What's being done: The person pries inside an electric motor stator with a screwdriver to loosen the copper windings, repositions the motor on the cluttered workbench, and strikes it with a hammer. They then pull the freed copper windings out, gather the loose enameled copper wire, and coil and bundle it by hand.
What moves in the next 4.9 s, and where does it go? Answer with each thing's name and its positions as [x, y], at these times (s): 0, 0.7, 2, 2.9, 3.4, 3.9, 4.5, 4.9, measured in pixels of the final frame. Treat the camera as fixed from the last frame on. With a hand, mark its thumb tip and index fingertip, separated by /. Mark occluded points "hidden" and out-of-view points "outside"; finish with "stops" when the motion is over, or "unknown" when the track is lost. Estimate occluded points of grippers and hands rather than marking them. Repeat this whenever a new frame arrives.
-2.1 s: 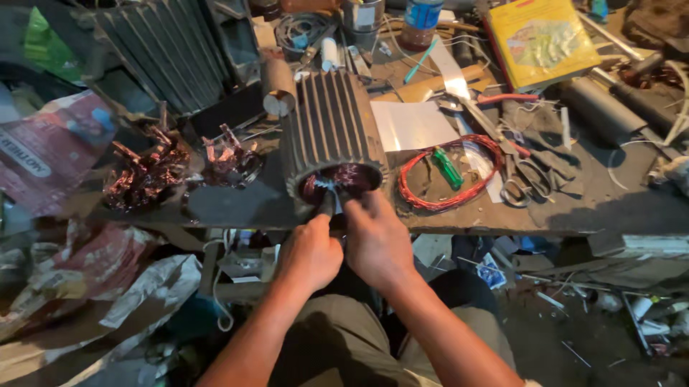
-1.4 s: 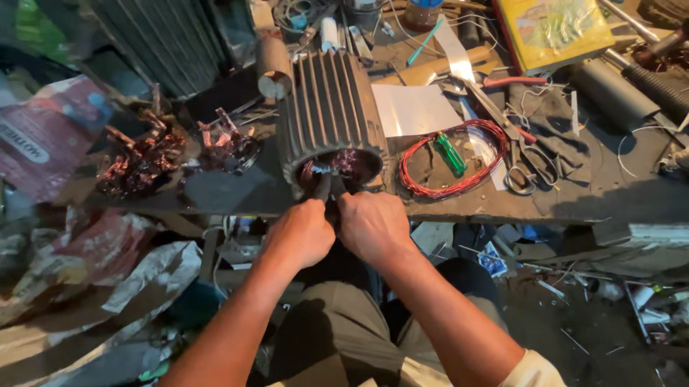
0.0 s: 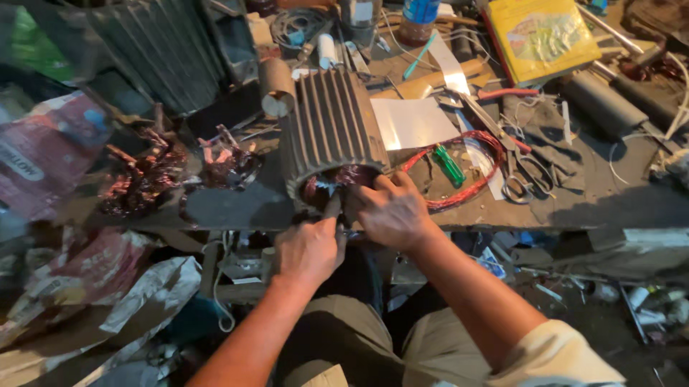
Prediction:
left hand: [336, 232]/[335, 196] [331, 247]/[326, 211] [317, 274]/[314, 259] [312, 271]/[315, 260] [328, 225]/[327, 226] [320, 230]/[320, 229] [322, 238]/[322, 221] [319, 239]/[315, 220]
right hand: [365, 221]/[366, 211] [352, 218]/[348, 209] [337, 209]/[344, 212] [341, 207]/[344, 192] [363, 225]/[363, 216] [353, 220]/[348, 210] [343, 218]/[340, 216] [337, 222]/[342, 227]

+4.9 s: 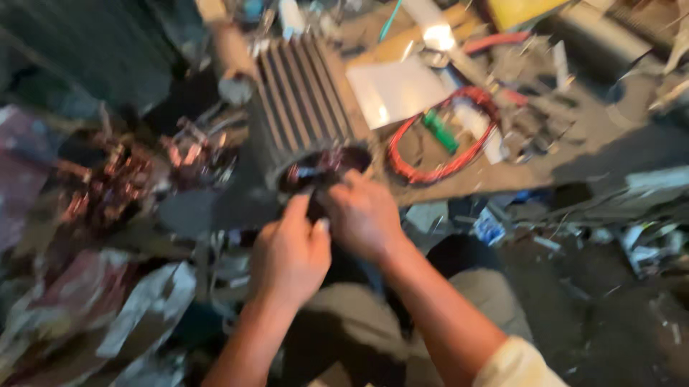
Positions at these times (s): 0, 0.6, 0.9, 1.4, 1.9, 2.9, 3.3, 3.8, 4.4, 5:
ribbed motor stator with copper windings: [310, 113] [309, 111] [300, 136] [307, 133] [276, 144] [197, 205] [201, 205] [223, 188] [275, 155] [307, 119]
left hand: [318, 226]/[310, 206] [277, 110]/[264, 103] [234, 104]/[232, 92] [259, 98]/[223, 88] [214, 60]/[227, 57] [118, 207]/[131, 209] [125, 210]/[137, 211] [147, 176]/[155, 177] [215, 111]/[216, 104] [231, 82]/[219, 85]
right hand: [334, 205]/[340, 209] [327, 40]/[318, 61] [340, 96]/[365, 99] [339, 86]/[351, 91] [285, 213]/[337, 154] [327, 215]/[331, 195] [335, 173]/[345, 140] [345, 182]/[339, 140] [345, 146]/[347, 114] [369, 188]/[373, 161]

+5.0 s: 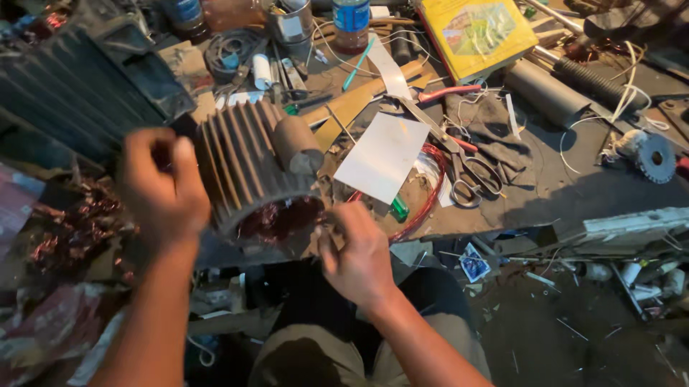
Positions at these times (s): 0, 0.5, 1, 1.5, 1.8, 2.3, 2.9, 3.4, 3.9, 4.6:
ribbed motor stator with copper windings: [256, 172] [265, 168] [263, 167] [263, 159] [266, 163] [266, 157] [272, 158] [271, 161] stops
long green-handled screwdriver: [395, 204] [395, 204] [412, 186] [403, 207] [395, 225] [377, 271] [349, 253] [325, 239] [328, 269] [307, 260]
white rectangular insulation sheet: [382, 157] [382, 157] [386, 151] hidden hidden hidden [395, 147] stops
left hand: [184, 140]/[175, 142] [300, 250]/[290, 221] [311, 242]/[290, 240] [323, 228]/[301, 219] [321, 229]/[298, 210] [327, 227]/[300, 209] [337, 221]/[317, 208] [328, 226]/[323, 240] [332, 226]/[327, 238] [318, 242]/[300, 216]
right hand: [318, 235]/[321, 210] [313, 246]/[304, 210] [406, 195]/[422, 180] [405, 150]/[433, 141] [451, 143]/[464, 141] [393, 261]/[395, 254] [378, 269]/[367, 248] [361, 266]/[341, 237] [342, 277]/[358, 280] [329, 303]/[327, 259]

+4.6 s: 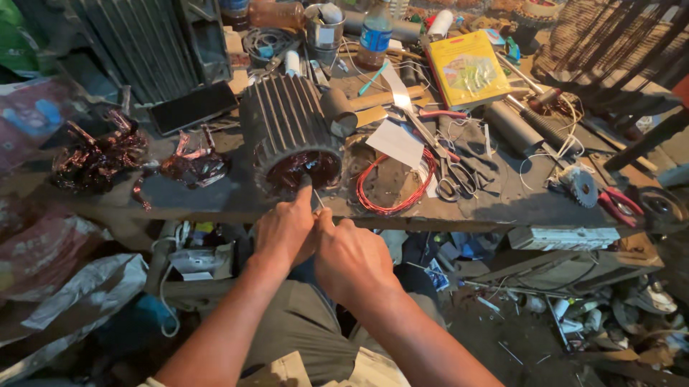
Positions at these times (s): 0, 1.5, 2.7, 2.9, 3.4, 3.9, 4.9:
left hand: [319, 210]/[306, 187] [323, 211]/[305, 196] [322, 215]/[306, 184] [328, 213]/[311, 188] [322, 221]/[306, 186] [317, 216]/[300, 194] [320, 203]/[302, 201]
right hand: [328, 250]/[331, 217] [327, 247]/[329, 226] [331, 241]/[330, 231] [324, 243]/[330, 224] [341, 250]/[341, 234] [344, 242]/[329, 207] [350, 240]/[332, 220]

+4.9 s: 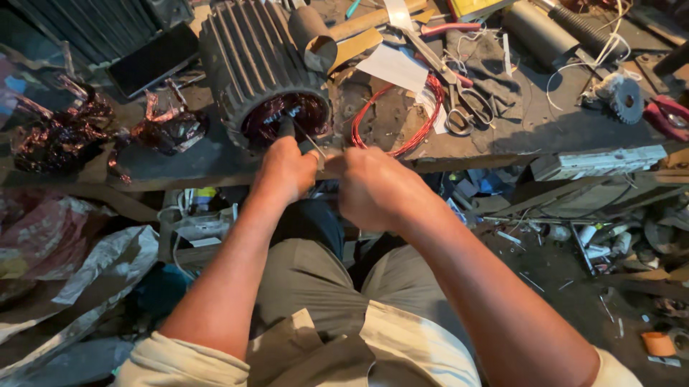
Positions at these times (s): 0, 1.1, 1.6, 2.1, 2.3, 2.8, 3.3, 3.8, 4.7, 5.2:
long green-handled screwdriver: [321, 154] [312, 148] [306, 154] [309, 157] [312, 162] [323, 155] [312, 141] [314, 156] [355, 176] [349, 173]
left hand: [316, 152]/[296, 151] [309, 172]/[289, 124] [320, 162]/[305, 139] [321, 176]/[303, 129] [314, 180]/[302, 134] [321, 173]/[290, 131] [315, 163]/[294, 157] [320, 158]/[292, 150] [311, 158]/[297, 152] [326, 162]/[294, 132]
right hand: [348, 191]/[326, 170] [332, 193]/[319, 172] [310, 191]/[317, 173] [314, 203]/[310, 199] [321, 207]/[318, 203] [338, 200]/[333, 183] [330, 181]/[314, 164] [337, 199]/[311, 175] [382, 212]/[361, 179] [376, 206]/[353, 172]

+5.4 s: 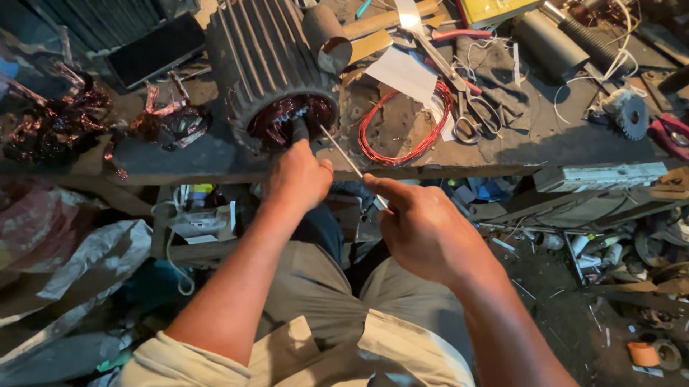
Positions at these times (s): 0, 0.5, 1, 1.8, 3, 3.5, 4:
long green-handled screwdriver: [361, 176] [437, 148] [435, 99] stops
left hand: [321, 165]/[296, 125] [318, 168]/[294, 128] [311, 174]/[302, 153] [277, 168]/[273, 170] [281, 173]/[276, 176] [251, 176]/[254, 152] [274, 138]/[210, 95]
right hand: [384, 215]/[366, 176] [460, 193]/[447, 162] [330, 166]/[322, 141] [315, 163]/[324, 161] [300, 177]/[307, 171] [316, 157]/[319, 151] [278, 158]/[301, 158]

